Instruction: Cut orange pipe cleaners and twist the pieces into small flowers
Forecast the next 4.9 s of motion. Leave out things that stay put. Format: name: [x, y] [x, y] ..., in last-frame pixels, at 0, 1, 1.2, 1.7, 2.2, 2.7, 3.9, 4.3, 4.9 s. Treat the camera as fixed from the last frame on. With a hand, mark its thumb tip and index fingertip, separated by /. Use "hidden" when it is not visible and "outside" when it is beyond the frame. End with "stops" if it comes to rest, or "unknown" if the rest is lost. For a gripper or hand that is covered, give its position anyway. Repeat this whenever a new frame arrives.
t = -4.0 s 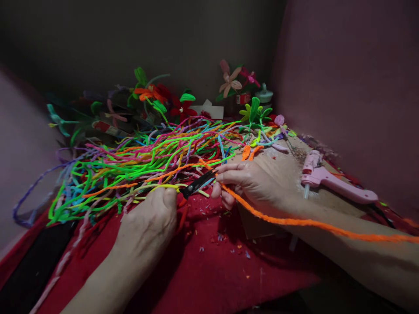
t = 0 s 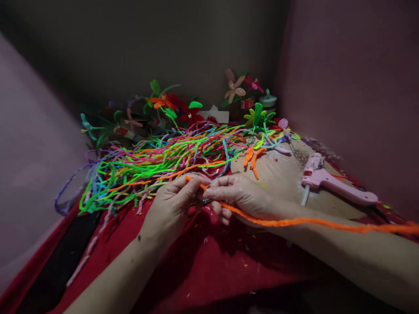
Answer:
orange pipe cleaner: [275, 223] [250, 226] [216, 204] [207, 190] [206, 181] [207, 188] [192, 181] stops
left hand: [201, 179]/[208, 181] [198, 179]/[201, 182] [170, 166]/[171, 169] [199, 181]/[197, 178] [200, 181]/[199, 178] [210, 187]/[206, 186] [206, 187]/[204, 186] [204, 187]/[202, 190] [201, 185]/[195, 187]
right hand: [206, 195]/[210, 201] [205, 199]/[216, 203] [205, 205]/[213, 208] [211, 195]/[209, 197] [211, 184]/[204, 181] [208, 189]/[210, 203] [210, 195]/[214, 191] [208, 200]/[212, 193] [207, 194]/[205, 200]

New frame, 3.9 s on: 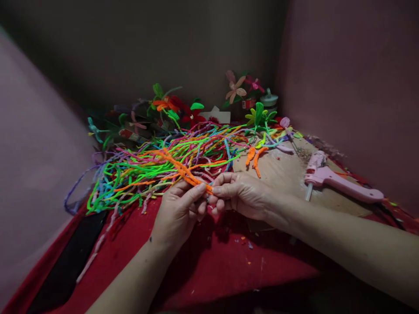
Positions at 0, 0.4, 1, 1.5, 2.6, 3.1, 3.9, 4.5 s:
orange pipe cleaner: [194, 180] [194, 180] [195, 181] [203, 184] [207, 194] [206, 187] [207, 179] [213, 190]
left hand: [208, 185]/[206, 185] [207, 185]/[204, 188] [203, 183]/[197, 186] [209, 185]/[205, 188] [215, 193]/[209, 202] [210, 189]/[214, 188] [207, 179]/[206, 188] [212, 191]/[210, 199]
right hand: [213, 193]/[217, 190] [210, 198]/[215, 191] [210, 192]/[207, 198] [210, 196]/[210, 201] [218, 195]/[218, 204] [217, 188]/[216, 197] [211, 186]/[217, 193] [213, 185]/[208, 187]

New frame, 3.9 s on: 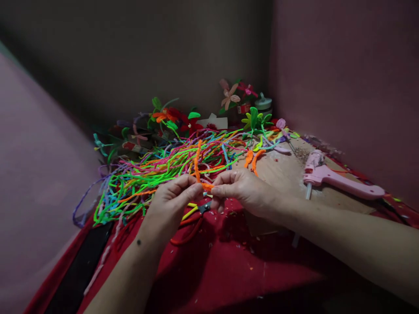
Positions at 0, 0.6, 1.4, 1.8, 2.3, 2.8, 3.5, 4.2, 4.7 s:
orange pipe cleaner: [204, 185] [210, 196] [212, 201] [213, 197] [213, 193] [213, 197] [208, 183] [219, 174] [216, 176]
left hand: [204, 185]/[203, 195] [210, 196]/[209, 205] [210, 191]/[213, 197] [208, 190]/[211, 192] [212, 186]/[208, 192] [210, 185]/[207, 191] [206, 180]/[207, 184] [222, 195]/[222, 204] [219, 187]/[220, 189]
right hand: [209, 192]/[215, 198] [210, 191]/[205, 193] [214, 199]/[217, 205] [209, 203]/[216, 211] [210, 203]/[213, 211] [208, 204]/[211, 210] [204, 192]/[212, 194] [215, 179]/[220, 184] [217, 185]/[215, 189]

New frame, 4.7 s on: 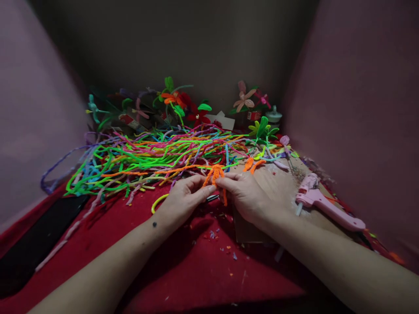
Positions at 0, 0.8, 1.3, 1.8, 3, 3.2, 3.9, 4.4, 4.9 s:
orange pipe cleaner: [217, 174] [214, 181] [217, 176] [217, 178] [218, 179] [217, 181] [217, 184] [218, 182] [218, 180]
left hand: [218, 186]/[217, 188] [211, 191]/[212, 194] [214, 193]/[212, 199] [213, 183]/[210, 186] [214, 190]/[211, 200] [215, 191]/[211, 197] [219, 198]/[211, 195] [220, 195]/[214, 190] [217, 185]/[215, 186]

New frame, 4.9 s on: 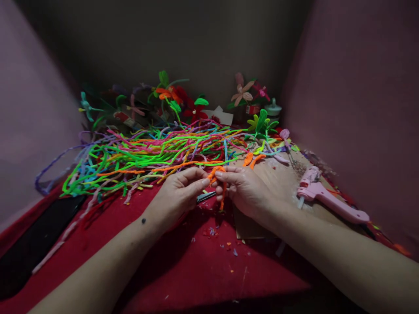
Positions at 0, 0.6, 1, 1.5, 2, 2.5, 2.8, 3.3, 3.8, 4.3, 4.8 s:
orange pipe cleaner: [215, 176] [213, 175] [209, 169] [210, 168] [212, 169] [215, 180] [213, 180] [214, 184] [214, 192] [208, 184] [204, 186]
left hand: [214, 181]/[213, 182] [212, 178]/[213, 182] [208, 177]/[206, 179] [211, 182]/[206, 183] [211, 182]/[212, 179] [214, 187]/[217, 190] [212, 192]/[211, 195] [207, 198]/[208, 206] [216, 189]/[214, 183] [210, 181]/[208, 184] [210, 184]/[206, 192]
right hand: [215, 175]/[214, 176] [214, 168]/[213, 175] [208, 184]/[213, 186] [215, 174]/[216, 178] [209, 179]/[214, 187] [212, 172]/[214, 176] [211, 173]/[216, 180] [210, 174]/[217, 179] [207, 179]/[213, 178] [206, 188]/[208, 194] [211, 189]/[209, 198]

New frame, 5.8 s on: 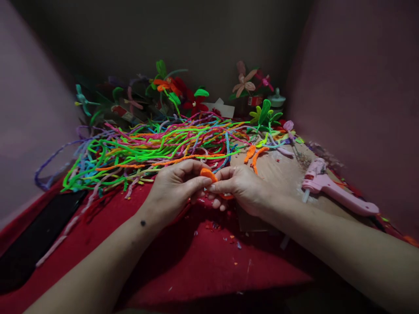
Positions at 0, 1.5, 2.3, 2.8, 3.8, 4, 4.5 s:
orange pipe cleaner: [209, 177] [211, 190] [205, 197] [207, 184] [207, 181] [207, 181] [207, 177]
left hand: [213, 179]/[213, 176] [209, 178]/[206, 182] [205, 184]/[202, 188] [210, 173]/[206, 178] [211, 182]/[204, 182] [211, 183]/[204, 184] [209, 173]/[206, 177]
right hand: [207, 191]/[211, 189] [203, 199]/[210, 202] [201, 208]/[207, 209] [205, 188]/[206, 191] [210, 187]/[207, 188] [208, 186]/[207, 190] [205, 186]/[207, 194]

